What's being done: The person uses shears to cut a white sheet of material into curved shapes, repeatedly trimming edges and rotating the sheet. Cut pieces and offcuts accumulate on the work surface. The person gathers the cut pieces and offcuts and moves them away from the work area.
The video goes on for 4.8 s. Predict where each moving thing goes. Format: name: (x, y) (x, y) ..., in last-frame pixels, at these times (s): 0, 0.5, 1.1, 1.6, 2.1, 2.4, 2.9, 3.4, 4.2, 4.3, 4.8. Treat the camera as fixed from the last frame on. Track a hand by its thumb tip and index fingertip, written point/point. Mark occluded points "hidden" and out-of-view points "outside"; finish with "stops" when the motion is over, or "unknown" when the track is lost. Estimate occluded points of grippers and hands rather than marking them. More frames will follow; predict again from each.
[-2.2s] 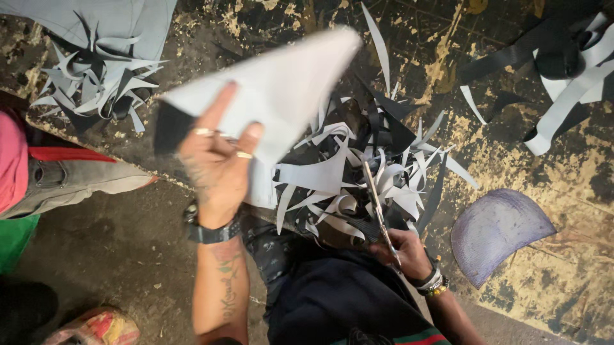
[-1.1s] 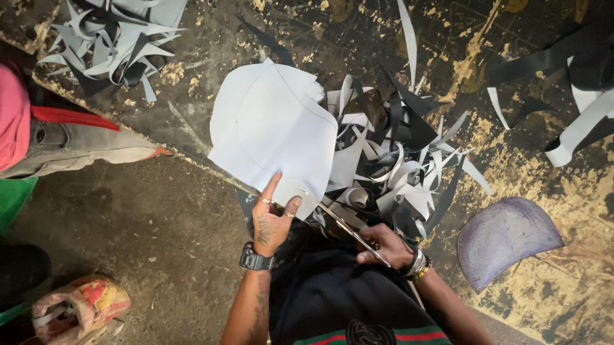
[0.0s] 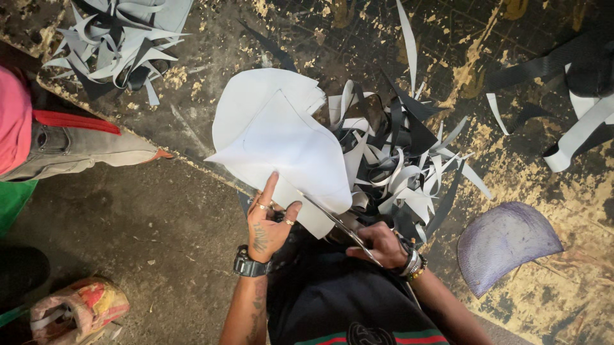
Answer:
metal shears: (347, 231) (345, 229) (344, 228) (334, 220) (326, 205) (324, 198) (350, 203) (393, 236) (438, 217) (433, 214) (426, 230)
white sheet with black backing: (286, 158) (287, 158) (297, 157) (307, 162) (318, 164) (324, 164) (346, 163) (322, 173) (334, 186) (332, 184) (336, 190)
left hand: (299, 207)/(275, 174) (292, 200)/(268, 168) (292, 192)/(271, 160) (297, 196)/(272, 158) (306, 205)/(285, 162) (311, 211)/(294, 168) (311, 215)/(291, 168) (350, 221)/(355, 192) (330, 162)/(327, 132) (319, 160)/(316, 128) (332, 150)/(341, 136)
right hand: (351, 254)/(368, 249) (347, 254)/(367, 248) (342, 251)/(362, 249) (332, 242)/(343, 240) (323, 229)/(337, 229) (322, 226)/(336, 221) (342, 238)/(348, 230) (379, 237)/(377, 231) (410, 230)/(411, 235) (407, 227)/(409, 232) (423, 218)/(420, 220)

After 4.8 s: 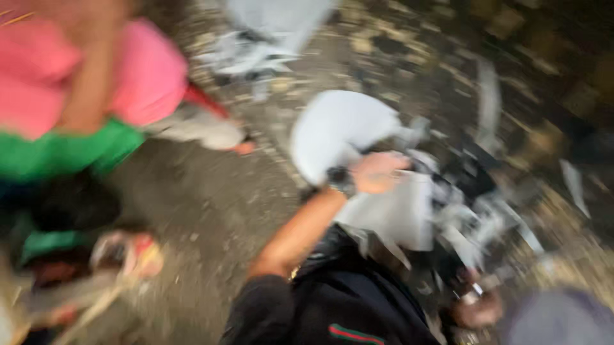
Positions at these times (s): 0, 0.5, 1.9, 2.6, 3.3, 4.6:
metal shears: (472, 283) (492, 225) (378, 209) (376, 208) (379, 206) (404, 201)
white sheet with black backing: (389, 211) (355, 152) (358, 126) (359, 126) (361, 130) (366, 150)
left hand: (396, 174)/(408, 163) (332, 168)/(327, 152) (367, 165)/(324, 136) (368, 165)/(324, 136) (364, 165)/(329, 137) (353, 191)/(344, 145)
right hand: (471, 268)/(468, 272) (463, 226)/(460, 231) (362, 235)/(364, 227) (360, 229)/(364, 224) (359, 224)/(365, 232) (377, 220)/(379, 225)

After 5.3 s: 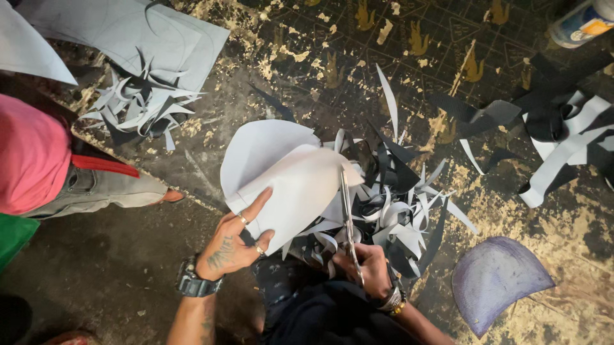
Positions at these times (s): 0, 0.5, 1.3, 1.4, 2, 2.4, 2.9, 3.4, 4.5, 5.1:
metal shears: (350, 230) (353, 233) (351, 235) (352, 235) (352, 238) (350, 242) (352, 245) (354, 251) stops
white sheet with black backing: (290, 195) (290, 196) (288, 197) (290, 202) (292, 196) (287, 197) (286, 201) (284, 212) (290, 216) (290, 229)
left hand: (271, 237)/(271, 187) (270, 220)/(268, 191) (272, 230)/(262, 187) (272, 232)/(265, 190) (268, 221)/(265, 194) (272, 218)/(264, 188) (268, 225)/(266, 187) (262, 232)/(270, 193) (275, 233)/(289, 204) (286, 240)/(309, 215)
right hand: (336, 257)/(339, 258) (341, 263)/(347, 266) (336, 265)/(345, 270) (338, 264)/(344, 269) (338, 266)/(347, 272) (339, 269)/(347, 272) (340, 271)/(352, 275) (346, 277)/(354, 275) stops

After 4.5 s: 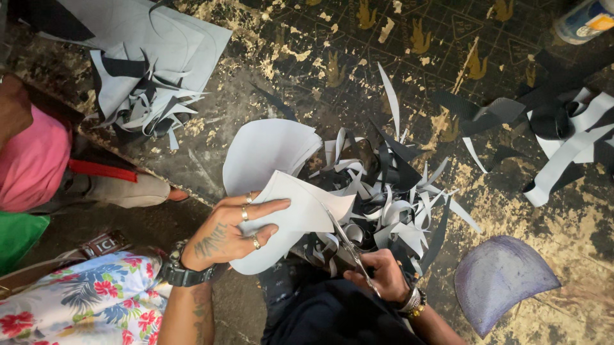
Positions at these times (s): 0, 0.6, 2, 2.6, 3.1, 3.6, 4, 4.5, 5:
metal shears: (351, 251) (351, 253) (371, 230) (339, 242) (336, 238) (348, 236) (363, 247) (357, 253) (359, 253)
white sheet with black backing: (288, 216) (288, 228) (276, 174) (298, 185) (299, 186) (319, 194) (330, 201) (312, 192) (303, 203)
left hand: (273, 232)/(286, 203) (284, 240)/(307, 215) (289, 214)/(251, 197) (321, 207)/(311, 187) (322, 209)/(310, 188) (338, 223)/(304, 189) (289, 195)/(276, 173) (289, 215)/(289, 164) (297, 201)/(291, 176)
right hand: (346, 274)/(355, 271) (343, 276)/(356, 272) (359, 261)/(363, 267) (338, 278)/(340, 275) (330, 272)/(334, 272) (338, 263)/(346, 271) (365, 284)/(376, 285) (357, 286)/(370, 289) (363, 287)/(380, 286)

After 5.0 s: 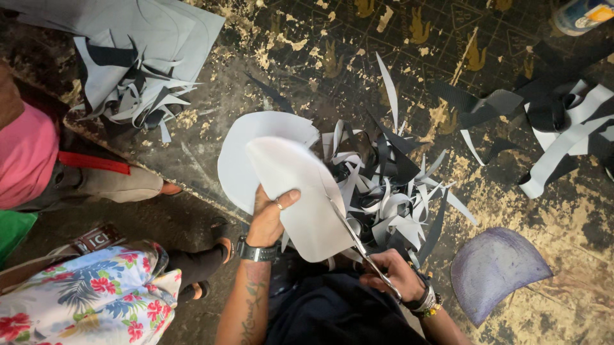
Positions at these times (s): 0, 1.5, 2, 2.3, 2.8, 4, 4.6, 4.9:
metal shears: (359, 245) (352, 224) (346, 224) (350, 262) (347, 243) (346, 229) (392, 205) (396, 210)
white sheet with black backing: (302, 196) (311, 195) (312, 198) (310, 205) (310, 218) (310, 226) (273, 168) (272, 166)
left hand: (297, 194)/(289, 169) (320, 210)/(311, 192) (300, 211)/(266, 176) (295, 237)/(294, 221) (316, 213)/(302, 179) (317, 218)/(302, 183) (289, 148)/(275, 123) (287, 147)/(282, 110)
right hand: (363, 279)/(380, 278) (345, 252)/(340, 249) (339, 265)/(341, 264) (359, 299)/(373, 297) (339, 271)/(349, 272) (334, 251)/(337, 252) (375, 239)/(378, 245) (378, 239)/(379, 245)

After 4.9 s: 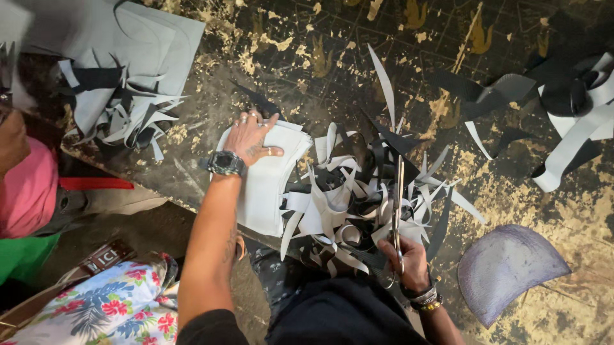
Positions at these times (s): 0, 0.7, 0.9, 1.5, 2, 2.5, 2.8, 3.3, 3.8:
metal shears: (398, 213) (399, 214) (396, 216) (396, 217) (448, 209) (478, 175) stops
white sheet with black backing: (267, 177) (264, 180) (260, 181) (259, 180) (255, 173) stops
bunch of black and white offcuts: (355, 201) (355, 201) (355, 201) (355, 201) (377, 202) (379, 209) (377, 213) (380, 219) (362, 203)
left hand: (282, 155)/(274, 116) (293, 155)/(280, 117) (299, 162)/(288, 123) (297, 161)/(294, 132) (353, 225)/(344, 175) (352, 265)/(315, 206) (351, 253)/(319, 207) (331, 211)/(334, 197) (331, 214)/(334, 193)
right hand: (381, 243)/(383, 249) (383, 242)/(384, 245) (381, 242)/(382, 246) (381, 242)/(382, 247) (428, 227)/(439, 230) (399, 147)/(420, 121) (331, 216)/(340, 184) (346, 219)/(361, 214) (385, 218)/(410, 199)

